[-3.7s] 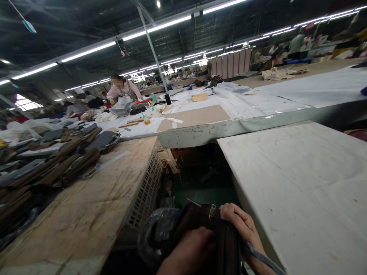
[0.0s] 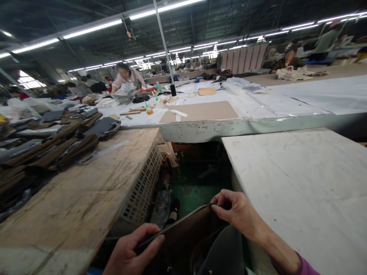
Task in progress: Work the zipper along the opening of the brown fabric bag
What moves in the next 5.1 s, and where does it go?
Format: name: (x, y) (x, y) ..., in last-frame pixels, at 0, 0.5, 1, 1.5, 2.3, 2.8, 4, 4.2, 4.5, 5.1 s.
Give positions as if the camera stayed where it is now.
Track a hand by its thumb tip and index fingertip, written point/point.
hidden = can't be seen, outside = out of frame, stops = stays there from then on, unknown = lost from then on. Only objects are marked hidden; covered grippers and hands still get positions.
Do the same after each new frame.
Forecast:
brown fabric bag: (198, 246) (206, 248) (212, 250) (212, 247) stops
left hand: (162, 235)/(163, 239) (192, 217)/(193, 219) (199, 219)/(195, 228) (205, 212)/(201, 225) (207, 214)/(210, 219) (207, 210)/(212, 212) (209, 216)/(208, 221) (208, 214)/(208, 219) (205, 211)/(207, 218) (211, 219)/(210, 218)
right hand: (215, 207)/(223, 212) (216, 211)/(225, 216) (216, 214)/(226, 220) (215, 213)/(220, 218) (223, 227)/(229, 231) (220, 222)/(226, 227) (219, 217)/(218, 220) (216, 217)/(217, 221) (214, 215)/(216, 219) (220, 215)/(222, 220)

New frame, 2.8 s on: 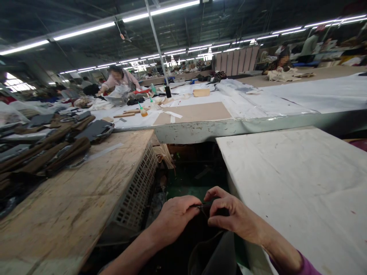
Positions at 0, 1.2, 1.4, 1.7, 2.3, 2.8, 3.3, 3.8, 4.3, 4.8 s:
brown fabric bag: (201, 246) (203, 247) (201, 246) (203, 245) (202, 245) (203, 248) (204, 248) (206, 243) (209, 239) (211, 240)
left hand: (198, 210)/(203, 212) (199, 216)/(199, 221) (199, 214)/(199, 219) (196, 211)/(198, 218) (201, 219)/(200, 218) (200, 219)/(204, 218) (202, 217)/(203, 222) (201, 213)/(201, 221) (200, 213)/(200, 221) (204, 215)/(204, 216)
right hand: (209, 222)/(215, 225) (209, 217)/(208, 219) (206, 216)/(207, 220) (205, 215)/(207, 218) (211, 214)/(211, 219) (214, 216)/(217, 222) (215, 214)/(217, 220) (216, 214)/(219, 216) (222, 209)/(226, 215) (221, 208)/(228, 207)

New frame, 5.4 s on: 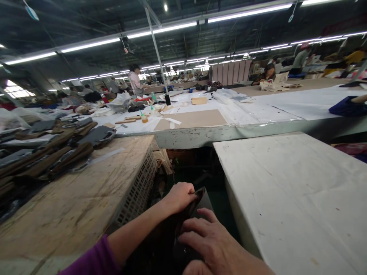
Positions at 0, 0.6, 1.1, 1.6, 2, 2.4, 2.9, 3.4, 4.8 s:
brown fabric bag: (181, 229) (206, 245) (215, 241) (217, 239) (215, 236) (214, 238) (210, 238) (212, 240) hidden
left hand: (197, 196)/(193, 201) (187, 201)/(188, 203) (180, 205)/(190, 202) (204, 209)/(201, 206) (205, 202)/(197, 201) (208, 205)/(200, 203) (208, 205)/(202, 201) (209, 208)/(211, 209) unknown
right hand: (185, 269)/(181, 246) (234, 229)/(229, 224) (248, 237)/(232, 224) (250, 238)/(237, 226) (248, 234)/(236, 223) (252, 240)/(237, 232) unknown

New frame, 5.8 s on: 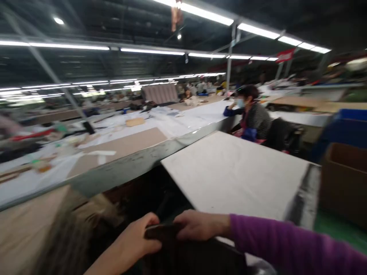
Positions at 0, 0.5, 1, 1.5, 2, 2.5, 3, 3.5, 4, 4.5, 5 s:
brown fabric bag: (192, 254) (181, 274) (186, 270) (188, 271) (191, 270) (192, 271) (193, 271) (194, 271) outside outside (185, 274)
left hand: (161, 246)/(161, 235) (151, 249)/(150, 242) (157, 237)/(157, 240) (157, 240)/(158, 242) (160, 237)/(161, 240) (161, 236)/(162, 242) (161, 236)/(164, 239) (163, 239)/(161, 234) (150, 255)/(152, 242) (145, 249)/(149, 253) (149, 244)/(154, 245)
right hand: (178, 248)/(173, 249) (176, 244)/(167, 247) (182, 241)/(173, 244) (184, 242)/(173, 245) (187, 240)/(176, 243) (187, 241)/(175, 242) (187, 241)/(176, 245) (180, 239)/(175, 247) (171, 238)/(176, 249) (170, 240)/(176, 250) (171, 238)/(166, 244)

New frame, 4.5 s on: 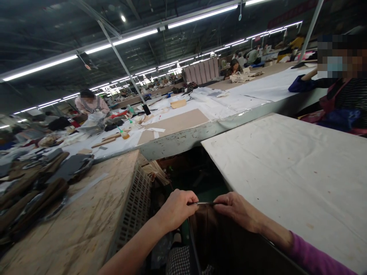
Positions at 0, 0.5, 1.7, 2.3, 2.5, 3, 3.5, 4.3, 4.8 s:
brown fabric bag: (229, 246) (232, 242) (224, 238) (231, 241) (232, 244) (232, 245) (231, 245) (225, 242) (225, 241)
left hand: (196, 207)/(198, 210) (198, 204)/(202, 206) (195, 221)/(203, 213) (200, 220)/(205, 219) (203, 224)/(208, 220) (206, 217)/(209, 224) (205, 218)/(207, 225) (201, 216)/(205, 224) (201, 217)/(206, 222)
right hand: (217, 208)/(222, 218) (217, 207)/(212, 210) (207, 207)/(207, 204) (209, 208)/(209, 210) (209, 212)/(209, 213) (211, 214)/(213, 214) (211, 211)/(210, 211) (210, 210)/(210, 211) (209, 208)/(209, 210)

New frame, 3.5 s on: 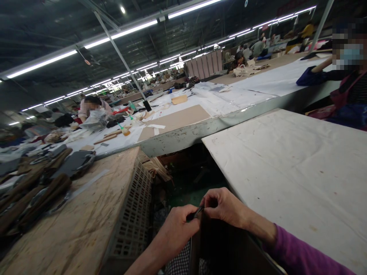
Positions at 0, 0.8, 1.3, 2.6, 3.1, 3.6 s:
brown fabric bag: (227, 248) (220, 245) (221, 244) (187, 252) (203, 255) outside
left hand: (201, 219)/(203, 226) (196, 218)/(200, 226) (197, 218)/(202, 224) (171, 252)/(175, 242) (186, 234)/(186, 248) (171, 250)/outside
right hand: (208, 212)/(207, 212) (206, 211)/(206, 213) (205, 209)/(205, 211) (185, 208)/(180, 213) (195, 220)/(189, 220) (193, 224)/(189, 222)

